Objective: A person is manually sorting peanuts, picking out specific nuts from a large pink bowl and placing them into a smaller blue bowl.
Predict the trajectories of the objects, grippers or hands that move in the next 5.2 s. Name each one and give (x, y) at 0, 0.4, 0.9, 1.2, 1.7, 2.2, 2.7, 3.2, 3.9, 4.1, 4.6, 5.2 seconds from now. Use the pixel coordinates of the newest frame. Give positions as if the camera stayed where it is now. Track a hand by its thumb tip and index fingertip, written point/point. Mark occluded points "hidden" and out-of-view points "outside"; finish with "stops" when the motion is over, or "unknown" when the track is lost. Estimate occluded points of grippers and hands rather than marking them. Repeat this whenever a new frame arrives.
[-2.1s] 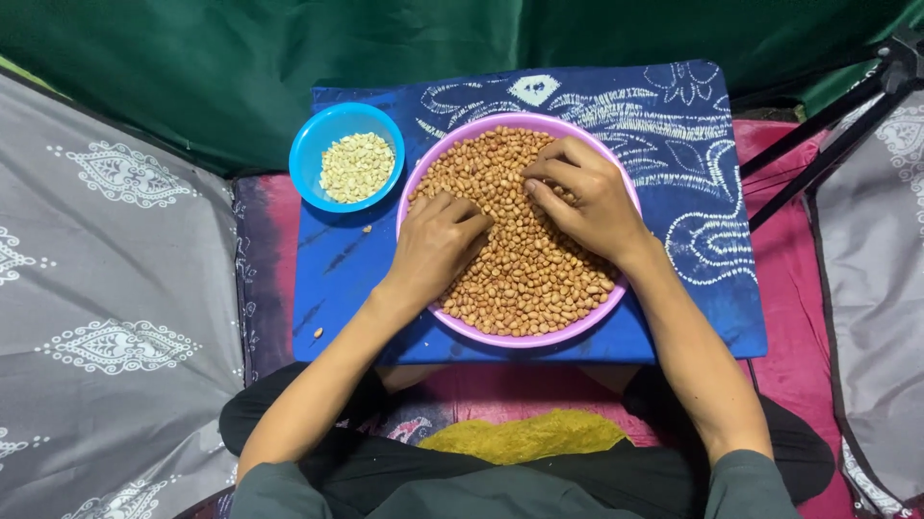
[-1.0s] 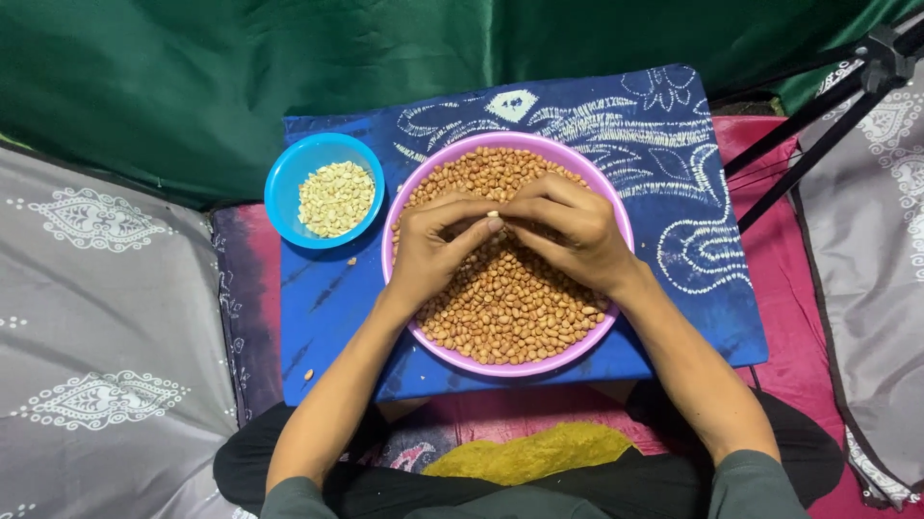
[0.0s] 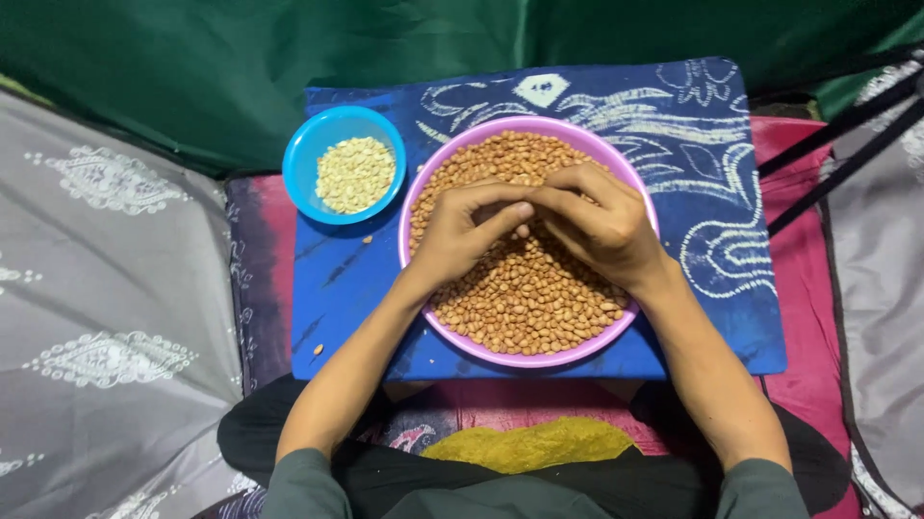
left hand: (526, 209)/(536, 191) (480, 184)/(476, 181) (340, 161)/(340, 133) (458, 199)/(468, 180) (520, 233)/(524, 221) (426, 168)/(432, 156) (336, 152)/(338, 143) (357, 136)/(360, 141) (506, 207)/(512, 188) (518, 223)/(524, 207) (456, 178)/(465, 167) (341, 158)/(347, 150)
right hand: (538, 204)/(528, 197) (549, 189)/(552, 193) (561, 176)/(554, 178) (564, 175)/(555, 173) (554, 183)/(548, 177) (560, 177)/(549, 174) (552, 177)/(543, 171) (550, 178)/(549, 173) (528, 226)/(523, 221) (530, 213)/(526, 209) (545, 199)/(535, 196) (561, 178)/(552, 177)

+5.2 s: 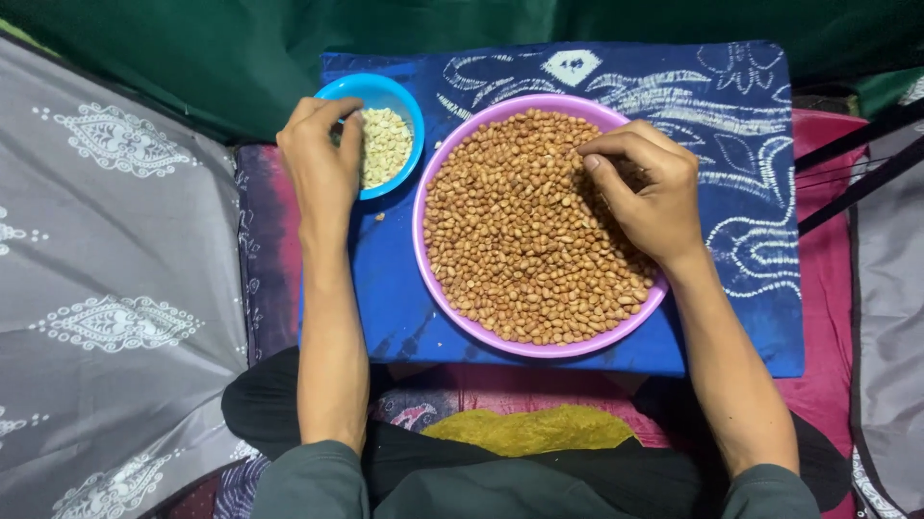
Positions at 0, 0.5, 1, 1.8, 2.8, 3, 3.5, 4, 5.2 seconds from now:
left hand: (357, 118)/(364, 109) (509, 209)/(520, 195) (519, 224)/(532, 211) (519, 209)/(522, 186) (380, 120)/(385, 108) (345, 127)/(345, 117) (343, 114)/(345, 101) (544, 183)/(555, 152) (355, 98)/(355, 92)
right hand: (587, 153)/(578, 152) (580, 210)/(577, 203) (565, 231)/(567, 219) (524, 204)/(528, 198) (553, 182)/(541, 171) (545, 180)/(542, 170) (553, 170)/(547, 163) (552, 173)/(550, 165) (616, 142)/(581, 158)

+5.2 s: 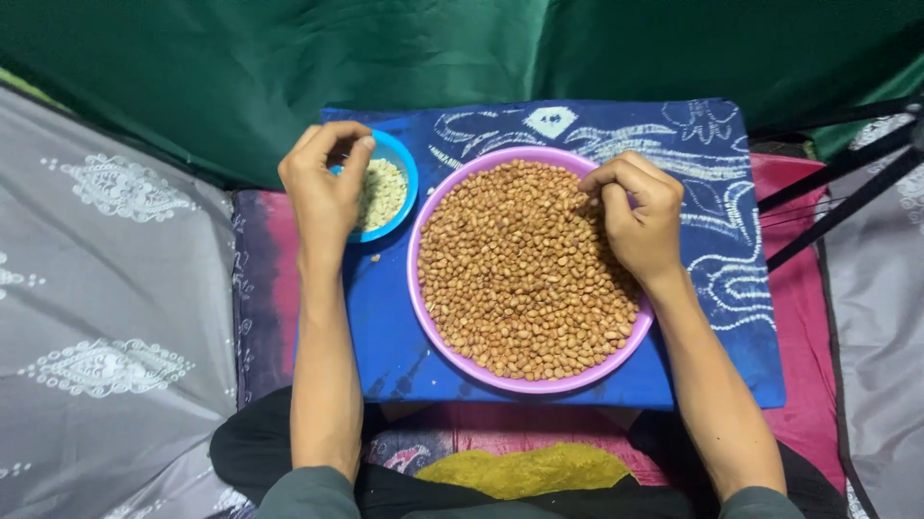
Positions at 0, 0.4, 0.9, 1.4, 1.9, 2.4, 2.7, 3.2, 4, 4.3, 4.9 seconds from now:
left hand: (367, 141)/(368, 136) (342, 163)/(348, 159) (369, 142)/(375, 141) (520, 216)/(518, 173) (508, 204)/(528, 176) (504, 204)/(527, 178) (502, 206)/(525, 181) (491, 203)/(524, 190) (499, 214)/(524, 198) stops
right hand: (609, 178)/(579, 193) (598, 190)/(568, 193) (599, 184)/(577, 182) (583, 194)/(563, 190) (513, 258)/(497, 244) (593, 209)/(587, 198) (553, 226)/(553, 223) (525, 241)/(499, 228) (547, 214)/(532, 216) (532, 210)/(519, 210) (557, 234)/(506, 207)

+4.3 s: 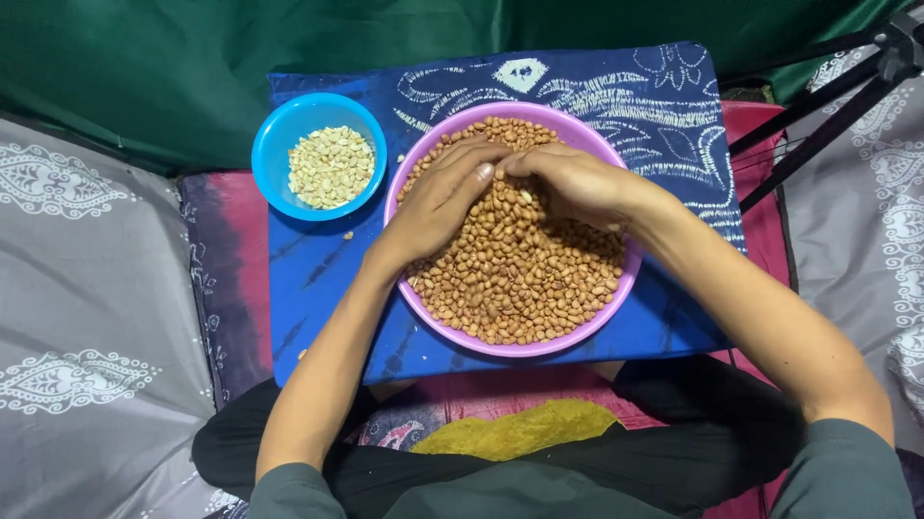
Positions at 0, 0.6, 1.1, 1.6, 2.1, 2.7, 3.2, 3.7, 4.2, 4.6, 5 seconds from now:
pale peeled peanut: hidden hidden hidden (535, 171) (519, 175) (522, 170) (518, 173) (521, 174) (519, 174) (511, 185) hidden
left hand: (484, 170)/(507, 156) (485, 164)/(507, 149) (490, 172)/(508, 146) (487, 167)/(507, 144) (529, 189)/(522, 158) (520, 179)/(523, 163) (520, 180)/(525, 164) (520, 181)/(520, 169) (520, 180)/(527, 167) (519, 188)/(511, 178) (387, 108)/(394, 110)
right hand: (515, 166)/(499, 168) (544, 187)/(489, 163) (529, 223)/(515, 212) (541, 180)/(536, 166) (522, 176)/(516, 167) (521, 173)/(518, 164) (517, 176)/(520, 170) (523, 175)/(519, 169) (518, 179)/(520, 174) (514, 186)/(517, 185) (528, 160)/(541, 162)

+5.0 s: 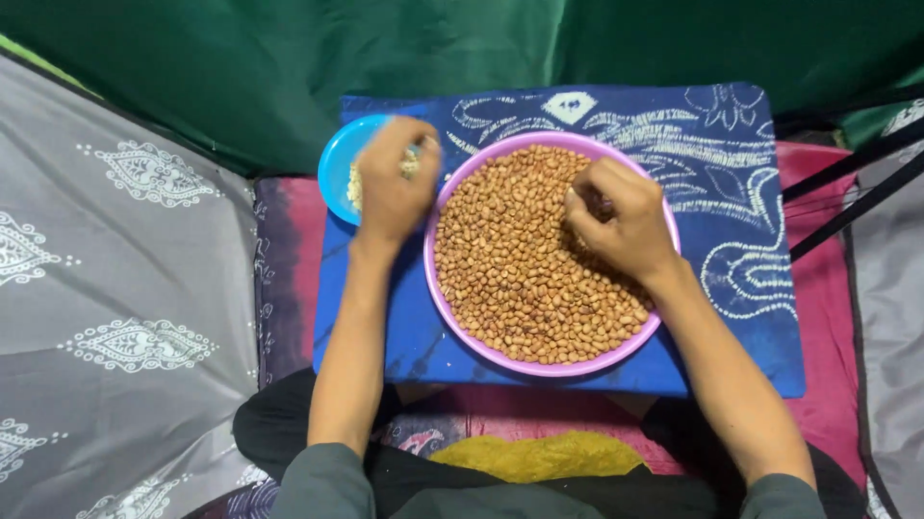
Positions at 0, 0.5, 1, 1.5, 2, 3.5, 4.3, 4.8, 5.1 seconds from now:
left hand: (432, 137)/(439, 139) (371, 120)/(388, 110) (534, 201)/(544, 186) (538, 206)/(539, 189) (508, 177)/(505, 170) (499, 258)/(502, 241) (546, 248)/(539, 242) (529, 233)/(548, 224) (525, 229)/(531, 190)
right hand: (563, 193)/(576, 195) (559, 188)/(570, 187) (563, 191)/(564, 178) (551, 207)/(548, 203) (548, 206)/(545, 202) (549, 242)/(553, 236) (576, 249)/(559, 232) (575, 247)/(565, 230) (582, 216)/(570, 216)

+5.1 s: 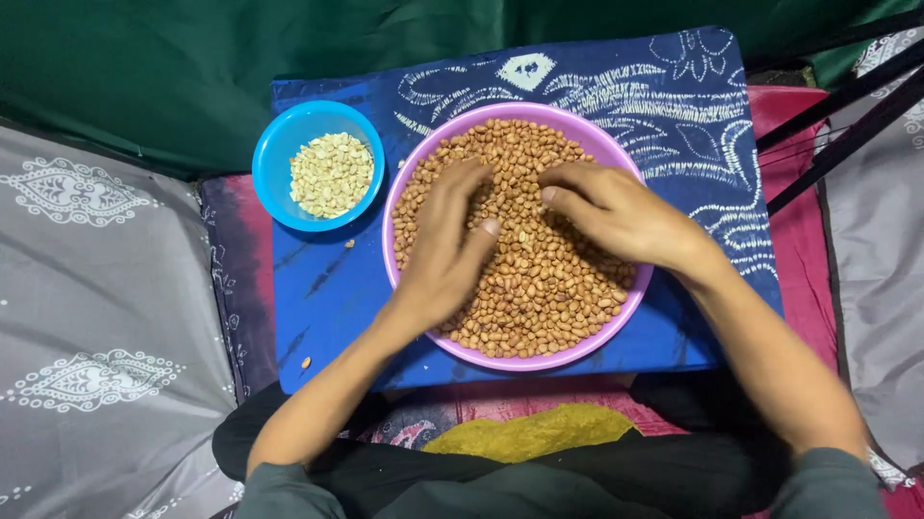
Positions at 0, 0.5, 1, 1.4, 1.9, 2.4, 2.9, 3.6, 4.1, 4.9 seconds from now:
handful of brown peanuts: hidden (514, 201) (498, 191) (503, 201) hidden hidden hidden hidden hidden hidden
pale peeled peanut: hidden hidden hidden (497, 153) (497, 153) (508, 166) (519, 178) hidden hidden hidden
left hand: (490, 218)/(492, 170) (490, 203)/(503, 154) (449, 186)/(477, 147) (442, 184)/(484, 154) (426, 198)/(488, 223) (452, 212)/(479, 235) (458, 191)/(466, 169) (498, 200)/(506, 186) (451, 163)/(461, 156) (309, 137)/(319, 128)
right hand: (551, 193)/(538, 191) (532, 173)/(522, 185) (531, 133)/(506, 164) (558, 174)/(519, 181) (562, 189)/(545, 184) (511, 170)/(500, 154) (523, 181)/(525, 173) (505, 194)/(515, 194) (528, 173)/(535, 182) (535, 147)/(551, 169)

